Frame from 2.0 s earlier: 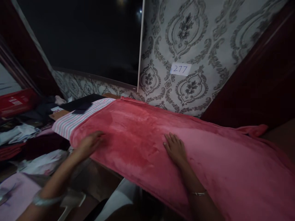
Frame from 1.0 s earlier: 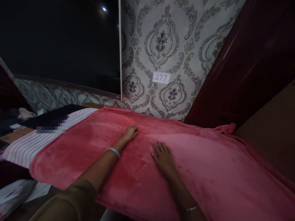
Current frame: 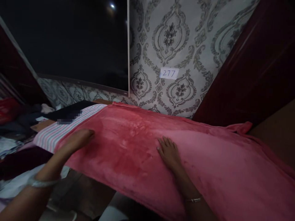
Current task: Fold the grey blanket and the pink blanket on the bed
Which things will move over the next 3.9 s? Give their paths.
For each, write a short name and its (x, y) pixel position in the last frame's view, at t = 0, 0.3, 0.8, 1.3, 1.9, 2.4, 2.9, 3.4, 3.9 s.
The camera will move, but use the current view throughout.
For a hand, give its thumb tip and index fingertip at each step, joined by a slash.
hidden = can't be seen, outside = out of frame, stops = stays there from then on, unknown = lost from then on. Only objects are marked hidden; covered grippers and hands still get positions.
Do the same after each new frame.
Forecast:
pink fleece blanket: (166, 153) (166, 153) (166, 154) (165, 156) (159, 154) (164, 152) (164, 145) (162, 142) (160, 144)
right hand: (159, 147)/(159, 139) (159, 147)/(159, 139) (158, 146)/(158, 138) (158, 146)/(158, 138) (160, 147)/(159, 140) (162, 143)/(161, 136) (162, 131)/(162, 124) stops

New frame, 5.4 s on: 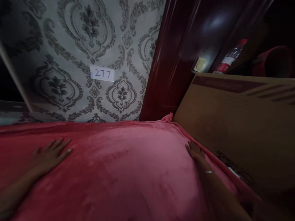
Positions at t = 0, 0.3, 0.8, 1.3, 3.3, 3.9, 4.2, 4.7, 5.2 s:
pink fleece blanket: (108, 171) (109, 166) (109, 156) (107, 175) (118, 173) (116, 181) (118, 184) (117, 191) (120, 188)
right hand: (188, 145)/(189, 142) (146, 139)/(144, 133) (170, 131)/(171, 128) (193, 150)/(194, 147) (146, 152)/(146, 145) stops

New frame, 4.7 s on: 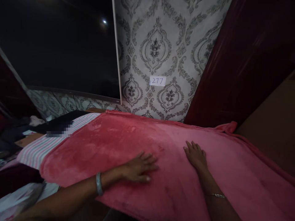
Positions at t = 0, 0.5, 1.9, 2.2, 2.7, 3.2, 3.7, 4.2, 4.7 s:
left hand: (150, 176)/(156, 166) (137, 130)/(136, 128) unknown

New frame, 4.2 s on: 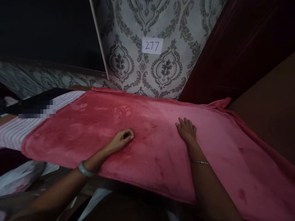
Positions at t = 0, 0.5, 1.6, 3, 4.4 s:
left hand: (134, 136)/(131, 139) (134, 135)/(131, 137) (148, 163)/(148, 161) (144, 158)/(143, 164) (140, 146)/(136, 150)

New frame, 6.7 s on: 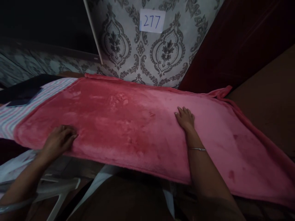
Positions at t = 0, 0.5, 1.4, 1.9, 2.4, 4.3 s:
pink fleece blanket: (151, 126) (151, 128) (150, 129) (148, 124) (147, 124) (140, 118)
left hand: (76, 134)/(75, 135) (100, 127)/(101, 115) (135, 135)/(144, 125) (96, 99)/(95, 94) (103, 98)/(101, 91) (122, 98)/(124, 93)
right hand: (176, 113)/(178, 108) (175, 113)/(177, 109) (175, 113)/(176, 109) (174, 114)/(175, 110) (174, 115)/(176, 111) (161, 101)/(165, 97)

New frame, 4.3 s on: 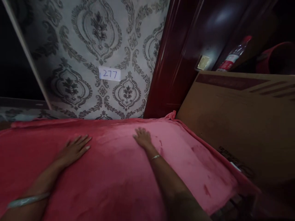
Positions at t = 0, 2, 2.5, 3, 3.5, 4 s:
pink fleece blanket: (115, 166) (114, 169) (117, 167) (124, 175) (127, 172) (122, 175)
right hand: (134, 136)/(137, 131) (165, 147)/(165, 140) (169, 147)/(169, 141) (183, 152)/(184, 144) (146, 155)/(145, 146) (146, 155)/(145, 146)

